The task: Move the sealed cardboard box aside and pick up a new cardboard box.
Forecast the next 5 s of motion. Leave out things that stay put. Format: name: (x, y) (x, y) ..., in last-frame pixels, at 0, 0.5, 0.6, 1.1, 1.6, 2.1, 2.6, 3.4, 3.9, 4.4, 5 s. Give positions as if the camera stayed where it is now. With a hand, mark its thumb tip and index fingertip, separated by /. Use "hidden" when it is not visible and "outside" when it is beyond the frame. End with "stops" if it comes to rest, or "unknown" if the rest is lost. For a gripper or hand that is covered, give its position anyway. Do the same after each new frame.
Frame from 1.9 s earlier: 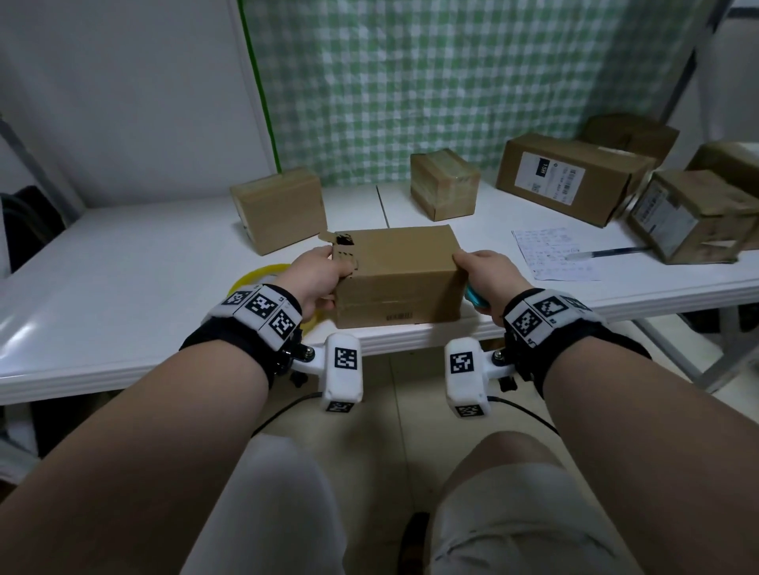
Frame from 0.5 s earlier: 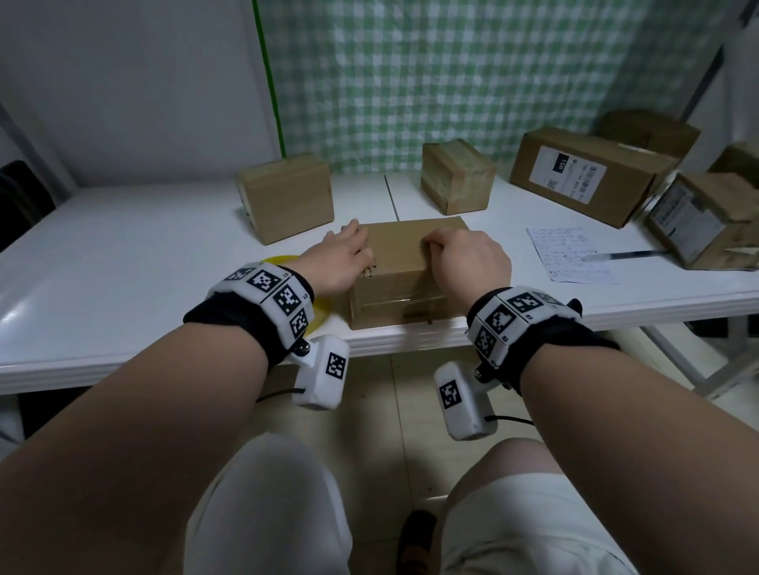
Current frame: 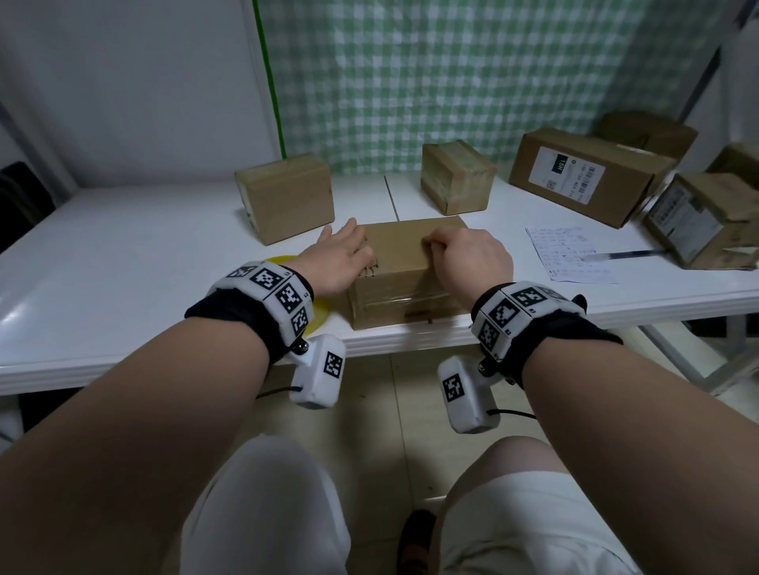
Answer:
plain brown cardboard box: (407, 270) (409, 274) (407, 275) (395, 270) (395, 272) (397, 268) (398, 268) (392, 264) stops
small teal box cutter: hidden hidden hidden (457, 306) (461, 304) (464, 299) (429, 369) stops
left hand: (371, 247)/(361, 227) (348, 248)/(359, 240) (339, 253)/(357, 248) (372, 270)/(360, 263) (368, 265)/(359, 266) (362, 259)/(358, 262) (364, 257)/(360, 261) (327, 279)/(332, 285) (321, 302)/(319, 301) (319, 288)/(307, 284) (345, 297)/(351, 307)
right hand: (445, 239)/(423, 244) (449, 240)/(465, 235) (441, 245)/(464, 247) (403, 249)/(415, 239) (420, 247)/(418, 238) (462, 277)/(465, 277) (444, 308)/(442, 298) (448, 321)/(448, 327) (439, 324)/(440, 329) (405, 327)/(410, 339) (411, 359)/(415, 367)

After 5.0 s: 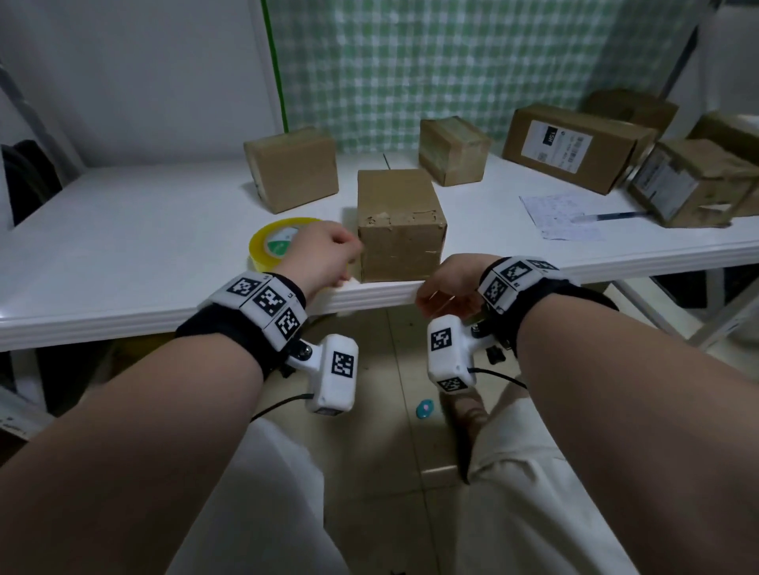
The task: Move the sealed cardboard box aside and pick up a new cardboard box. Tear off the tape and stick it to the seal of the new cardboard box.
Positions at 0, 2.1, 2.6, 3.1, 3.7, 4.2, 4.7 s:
plain brown cardboard box: (400, 224) (400, 224) (400, 224) (400, 224) (400, 224) (376, 197) (382, 197)
small teal box cutter: (425, 409) (437, 400) (482, 353) (475, 269) (434, 206) hidden hidden
yellow packing tape roll: (285, 245) (285, 245) (285, 245) (285, 245) (285, 245) (309, 248) (301, 219)
left hand: (357, 244)/(363, 252) (441, 405)/(432, 408) (468, 363)/(465, 350) (425, 269)/(431, 258) (361, 216)/(366, 226) (337, 248)/(315, 235) (312, 202)/(300, 209)
right hand: (417, 303)/(421, 311) (464, 410)/(464, 415) (474, 356)/(482, 354) (466, 262)/(468, 261) (438, 187)/(431, 196) (388, 186)/(409, 166) (392, 198)/(391, 182)

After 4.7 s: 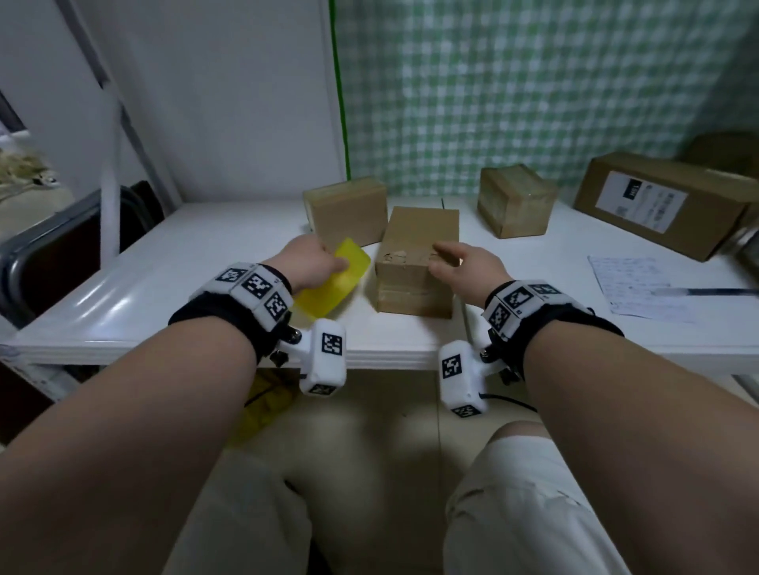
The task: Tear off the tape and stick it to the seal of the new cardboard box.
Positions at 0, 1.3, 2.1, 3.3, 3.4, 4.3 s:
plain brown cardboard box: (417, 261) (422, 242) stops
yellow packing tape roll: (333, 279) (454, 198) (451, 195) (442, 205) stops
left hand: (348, 260)/(334, 267) (465, 192)/(446, 138) (441, 194)/(440, 146) (421, 191)/(431, 173) (421, 197)/(434, 176) (415, 192)/(431, 178)
right hand: (430, 261)/(432, 242) (469, 156)/(451, 169) (452, 198)/(445, 183) (414, 216)/(431, 195) (413, 213)/(431, 192) (409, 214)/(429, 188)

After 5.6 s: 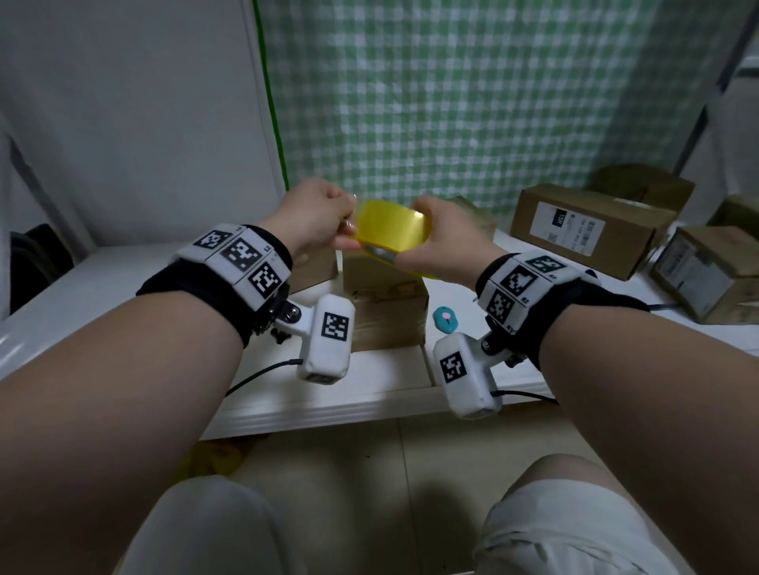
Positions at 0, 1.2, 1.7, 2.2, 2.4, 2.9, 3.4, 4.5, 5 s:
yellow packing tape roll: (390, 229) (453, 234) (458, 251) (452, 237) (456, 261) (455, 278) (459, 272) (468, 270) (468, 272)
left hand: (355, 196)/(357, 210) (361, 183)/(359, 185) (342, 208)/(347, 216) (324, 207)/(328, 210) (312, 223)/(315, 226) (331, 275)/(332, 278) (335, 283)/(336, 285) (331, 294)/(337, 296) (345, 302)/(352, 303)
right hand: (384, 256)/(405, 224) (452, 237)/(432, 185) (484, 215)/(455, 182) (476, 198)/(440, 176) (461, 226)/(433, 211) (449, 251)/(422, 235) (443, 249)/(422, 241) (438, 263)/(424, 256) (440, 266)/(426, 257)

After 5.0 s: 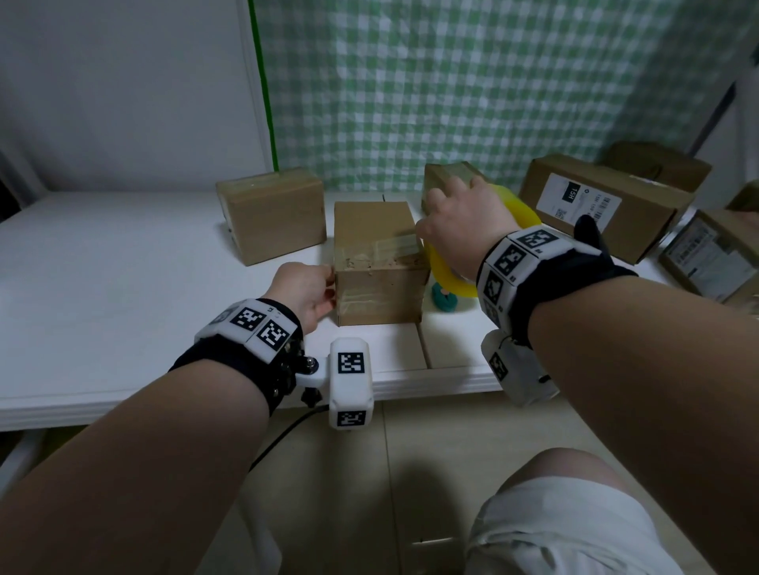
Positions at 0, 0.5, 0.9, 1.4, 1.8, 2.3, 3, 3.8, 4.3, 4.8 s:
plain brown cardboard box: (378, 263) (379, 262) (378, 259) (357, 256) (352, 247) (359, 243) (324, 268) (354, 273) stops
yellow packing tape roll: (477, 243) (481, 244) (475, 248) (440, 268) (419, 275) (427, 265) (396, 298) (429, 343) (421, 343) (408, 333)
left hand: (334, 270)/(342, 272) (326, 281)/(339, 279) (348, 255)/(355, 265) (322, 249)/(329, 252) (373, 286)/(301, 228) (375, 282)/(306, 218) (338, 313)/(282, 226) (342, 312)/(290, 221) (343, 311)/(299, 236) (347, 307)/(354, 251)
right hand: (446, 234)/(429, 224) (448, 239)/(428, 226) (444, 237)/(426, 223) (432, 219)/(411, 224) (422, 217)/(402, 229) (409, 243)/(418, 203) (353, 223)/(373, 235) (385, 278)/(398, 281) (379, 287)/(388, 290) (383, 273)/(385, 272)

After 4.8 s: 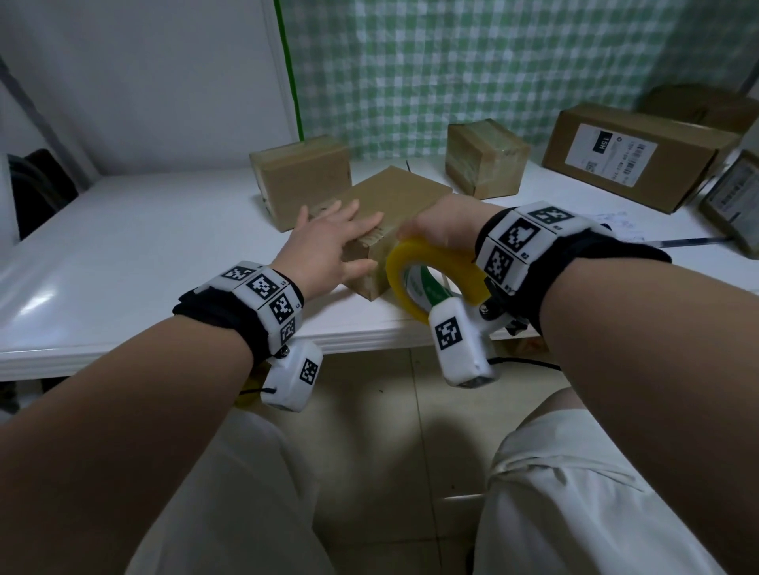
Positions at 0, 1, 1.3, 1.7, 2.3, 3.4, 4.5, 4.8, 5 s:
plain brown cardboard box: (385, 221) (382, 219) (380, 218) (378, 220) (365, 211) (374, 234) (368, 213) (367, 213) (354, 245)
yellow packing tape roll: (435, 281) (429, 279) (429, 277) (428, 276) (439, 221) (347, 150) (445, 268) (441, 248) (417, 202)
left hand: (377, 259)/(382, 207) (368, 259)/(368, 205) (371, 266)/(368, 209) (373, 267)/(339, 196) (370, 212)/(328, 196) (357, 242)/(320, 203) (357, 240)/(321, 186) (357, 220)/(320, 189) (342, 207)/(341, 226)
right hand: (410, 224)/(411, 226) (394, 227)/(413, 238) (396, 225)/(419, 233) (396, 222)/(414, 235) (400, 196)/(404, 160) (346, 84)/(357, 118) (421, 202)/(444, 238) (412, 180)/(433, 214) (386, 135)/(405, 157)

